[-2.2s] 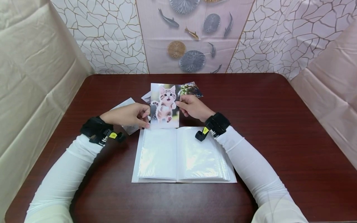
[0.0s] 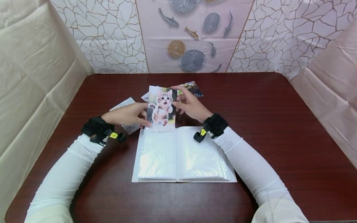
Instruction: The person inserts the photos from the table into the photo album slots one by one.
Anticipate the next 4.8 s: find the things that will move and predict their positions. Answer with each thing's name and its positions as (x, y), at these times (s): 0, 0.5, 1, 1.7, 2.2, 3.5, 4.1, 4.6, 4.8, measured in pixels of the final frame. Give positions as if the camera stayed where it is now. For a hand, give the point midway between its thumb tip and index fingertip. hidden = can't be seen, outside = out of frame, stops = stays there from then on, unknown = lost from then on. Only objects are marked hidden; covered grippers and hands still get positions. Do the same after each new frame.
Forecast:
ginger-and-white kitten photo: (162, 109) (162, 110) (162, 111) (162, 112) (162, 113) (161, 118) (161, 121) (161, 123) (161, 124)
right hand: (177, 95) (177, 97) (177, 98) (176, 100) (175, 101) (174, 104) (173, 106) stops

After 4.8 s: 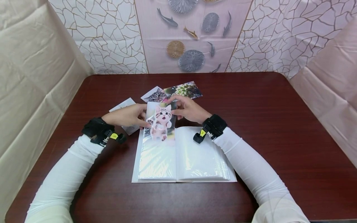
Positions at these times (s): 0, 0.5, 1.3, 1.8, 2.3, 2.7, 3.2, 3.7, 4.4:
ginger-and-white kitten photo: (160, 125) (160, 126) (160, 130) (160, 132) (159, 135) (159, 138) (159, 140) (159, 142) (159, 146)
right hand: (172, 108) (173, 110) (173, 113) (173, 114) (173, 116) (173, 119) (173, 120) (173, 121) (173, 124)

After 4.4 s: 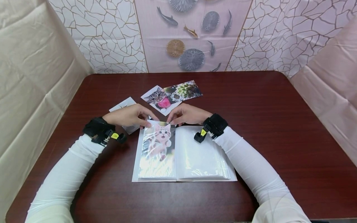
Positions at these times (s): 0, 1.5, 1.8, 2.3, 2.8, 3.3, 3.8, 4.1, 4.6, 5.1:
ginger-and-white kitten photo: (159, 145) (158, 152) stops
left hand: (159, 124) (159, 127) (158, 127) (152, 117) (138, 107) (129, 104) (124, 107) (124, 108) (124, 106) (125, 98)
right hand: (173, 123) (174, 125) (174, 125) (173, 127) (174, 127) (176, 127) (177, 127) (180, 127) stops

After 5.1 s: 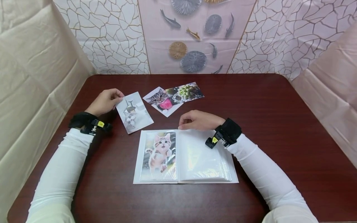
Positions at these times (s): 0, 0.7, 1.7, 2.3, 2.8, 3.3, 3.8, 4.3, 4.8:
pale gray cat photo: (134, 113) (140, 110) (151, 113) (153, 114) (161, 114) (166, 111) (176, 103) (180, 106) (183, 108)
left hand: (127, 99) (132, 95) (144, 98) (146, 98) (154, 96) (158, 94) (164, 90) (171, 90) (177, 90)
right hand: (184, 129) (183, 128) (189, 128) (195, 131) (198, 131) (205, 130) stops

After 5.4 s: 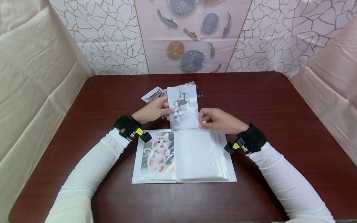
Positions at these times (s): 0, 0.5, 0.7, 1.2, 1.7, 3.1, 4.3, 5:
pale gray cat photo: (183, 108) (184, 106) (185, 106) (187, 104) (186, 105) (188, 109) (189, 114) (189, 116)
left hand: (177, 107) (179, 107) (180, 107) (180, 108) (180, 107) (179, 98) (181, 102) (182, 104)

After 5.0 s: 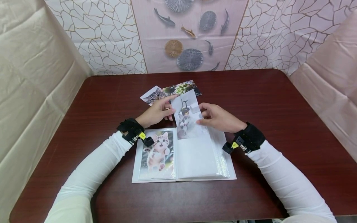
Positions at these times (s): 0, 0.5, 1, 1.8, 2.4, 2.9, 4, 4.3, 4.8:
pale gray cat photo: (188, 115) (188, 116) (188, 119) (189, 121) (190, 125) (191, 127) (192, 132) (192, 133) (193, 135)
left hand: (181, 103) (182, 103) (183, 104) (182, 107) (184, 110) (184, 111) (184, 114) stops
right hand: (200, 119) (200, 118) (200, 118) (200, 118) (199, 115) (199, 110) (199, 114) stops

